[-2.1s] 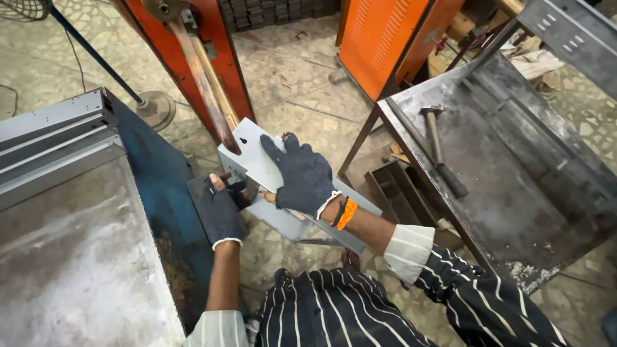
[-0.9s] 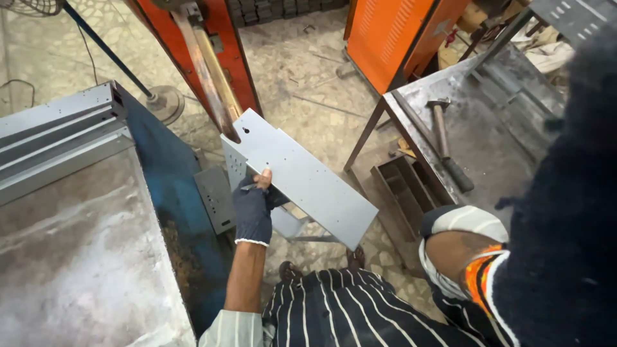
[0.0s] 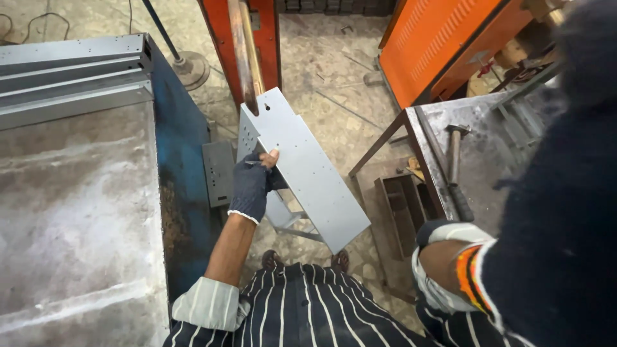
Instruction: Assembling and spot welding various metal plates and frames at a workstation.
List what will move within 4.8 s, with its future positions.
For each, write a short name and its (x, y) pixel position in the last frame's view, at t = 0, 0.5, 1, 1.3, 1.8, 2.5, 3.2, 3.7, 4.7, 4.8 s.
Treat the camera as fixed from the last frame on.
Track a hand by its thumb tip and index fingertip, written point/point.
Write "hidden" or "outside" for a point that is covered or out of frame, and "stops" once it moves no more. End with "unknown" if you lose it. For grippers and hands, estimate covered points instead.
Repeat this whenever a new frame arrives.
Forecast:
grey sheet-metal frame: (305, 173) (299, 174) (301, 173) (304, 170) (302, 169) (299, 168) (300, 166) (301, 168) (314, 173) (317, 173)
small flat metal strip: hidden hidden (233, 151) (233, 145) (233, 133) (234, 112) (239, 112) (244, 111) (243, 126) (245, 128)
left hand: (275, 152)/(272, 159) (256, 148)/(273, 163) (219, 147)/(239, 152) (230, 140)/(229, 157) (219, 134)/(218, 146) (230, 119)/(232, 108) (263, 114)/(254, 111) (259, 117)/(254, 100) (252, 126)/(254, 117) (254, 127)/(255, 118)
right hand: (302, 119)/(312, 71) (264, 167)/(285, 112) (273, 168)/(290, 102) (281, 168)/(288, 110) (280, 169)/(288, 109) (280, 168)/(286, 108) (276, 163)/(288, 107) (279, 166)/(284, 109) (286, 175)/(287, 120) (288, 175)/(287, 120)

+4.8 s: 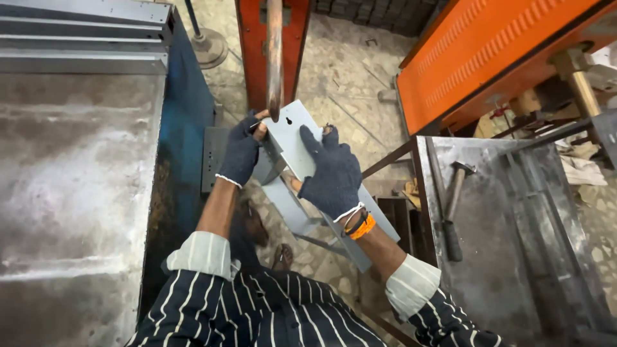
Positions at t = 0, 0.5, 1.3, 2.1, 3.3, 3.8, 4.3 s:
grey sheet-metal frame: (320, 183) (324, 184) (324, 183) (324, 190) (323, 187) (324, 186) (342, 168)
left hand: (266, 124)/(269, 115) (266, 122)/(271, 114) (270, 126)/(272, 115) (281, 132)/(275, 119) (291, 132)/(269, 115) (294, 143)/(271, 112) (302, 154)/(269, 126)
right hand: (293, 181)/(304, 127) (292, 181)/(303, 127) (294, 184)/(306, 128) (296, 185)/(310, 132) (295, 178)/(307, 126) (295, 177)/(304, 127) (319, 176)/(309, 125)

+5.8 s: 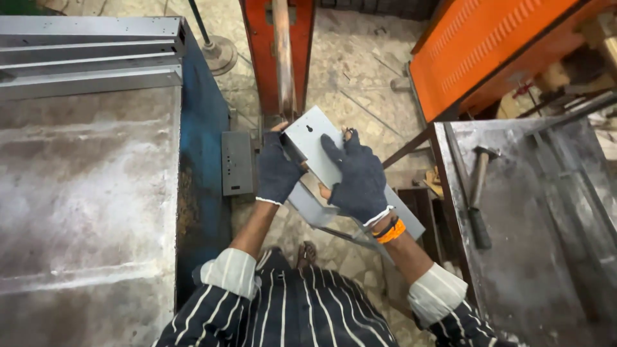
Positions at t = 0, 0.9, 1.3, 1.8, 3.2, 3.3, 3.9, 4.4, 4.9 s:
grey sheet-metal frame: (345, 181) (364, 232) (391, 261) (359, 219) (363, 205) (362, 205) (356, 206) (356, 209) (351, 213)
wooden-handled hammer: (479, 175) (479, 175) (479, 175) (479, 175) (532, 222) (515, 230) (525, 210) (509, 212) (565, 217)
small flat metal strip: hidden hidden (322, 172) (354, 162) (368, 149) (367, 152) (362, 152) (365, 157) (368, 161)
left hand: (311, 160)/(285, 124) (295, 188)/(304, 172) (311, 183)/(310, 190) (344, 173)/(346, 178) (363, 162)/(356, 173) (364, 163)/(357, 174) (357, 165)/(349, 178) (360, 169)/(354, 178) (360, 173)/(351, 180)
right hand: (324, 190)/(324, 138) (333, 229)/(359, 173) (366, 260)/(408, 202) (428, 262)/(467, 203) (519, 206)/(537, 198) (492, 227)/(509, 212) (507, 201)/(509, 185) (497, 203)/(494, 192) (492, 212)/(492, 203)

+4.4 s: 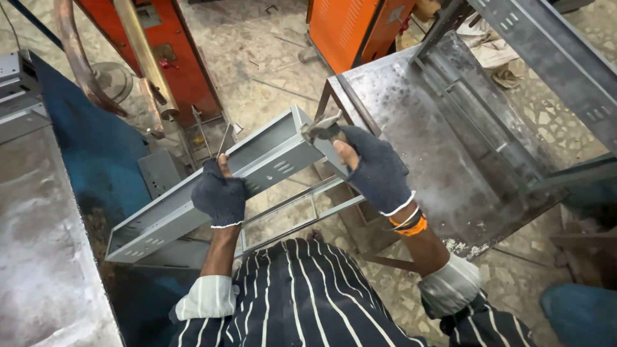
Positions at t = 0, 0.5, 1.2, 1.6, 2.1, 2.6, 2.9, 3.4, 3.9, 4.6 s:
grey sheet-metal frame: (236, 195) (237, 201) (236, 205) (237, 201) (247, 197) (218, 198) (215, 206) (198, 217) (194, 233) (153, 281)
wooden-handled hammer: (352, 147) (381, 133) (405, 111) (380, 112) (380, 124) stops
small flat metal strip: (224, 141) (235, 143) (233, 151) (228, 151) (254, 140) (223, 175) (201, 172) (201, 199) (171, 204) (135, 209)
left hand: (222, 155)/(223, 165) (230, 158)/(227, 168) (230, 165)/(229, 178) (224, 166)/(225, 177) (250, 156)/(247, 162) (230, 196)/(219, 186) (210, 189)/(205, 173) (196, 215)/(188, 204) (31, 233)/(44, 232) (117, 221)/(136, 230)
right hand: (338, 142)/(339, 132) (326, 153)/(326, 144) (386, 113)/(395, 119) (387, 132)/(390, 120) (263, 184)/(257, 167) (274, 195)/(278, 183) (272, 197)/(279, 185) (239, 214)/(241, 200) (242, 216)/(248, 204) (213, 220)/(207, 197)

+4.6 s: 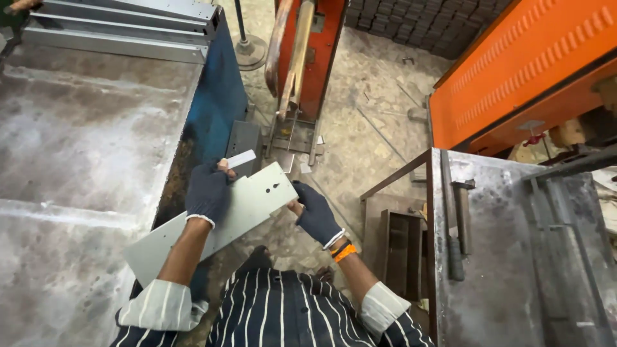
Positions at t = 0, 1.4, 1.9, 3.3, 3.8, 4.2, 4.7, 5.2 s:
grey sheet-metal frame: (217, 222) (230, 147) (232, 150) (234, 147) (233, 149) (234, 155) (227, 155) (225, 155)
small flat metal strip: (240, 159) (234, 79) (235, 92) (293, 89) (292, 91) (297, 99) (293, 105) (292, 108)
left hand: (224, 160)/(229, 175) (217, 81)/(230, 99) (223, 100)/(235, 113) (246, 111)/(244, 88) (246, 110)/(244, 91) (247, 111)/(244, 93) (242, 111)/(239, 90) (241, 114)/(239, 92)
right hand: (286, 204)/(292, 183) (263, 133)/(289, 90) (262, 131)/(296, 90) (294, 87)/(290, 84) (289, 99)/(286, 85) (293, 103)/(290, 90) (288, 106)/(288, 96) (286, 108)/(287, 100)

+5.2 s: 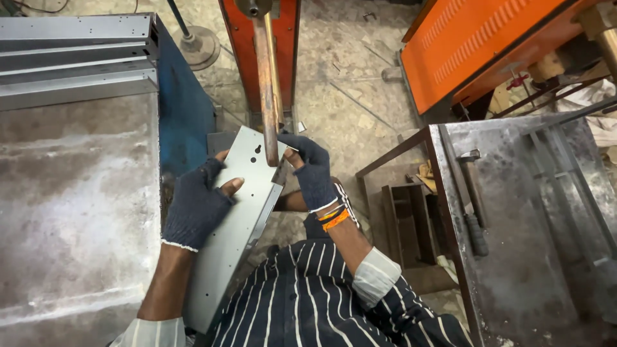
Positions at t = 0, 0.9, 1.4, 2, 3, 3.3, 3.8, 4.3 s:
grey sheet-metal frame: (234, 227) (234, 224) (233, 222) (233, 222) (209, 211) (194, 199) (189, 181) (197, 215)
left hand: (242, 180)/(231, 151) (245, 179)/(230, 152) (240, 177)/(231, 150) (240, 180)/(234, 153) (233, 162)/(218, 142) (234, 149)/(214, 149) (236, 141)/(216, 138) (221, 153)/(213, 160)
right hand: (285, 150)/(282, 138) (264, 177)/(283, 136) (264, 176)/(282, 134) (268, 176)/(285, 140) (275, 183)/(284, 142) (272, 188)/(285, 147) (278, 190)/(291, 154) (288, 183)/(291, 159)

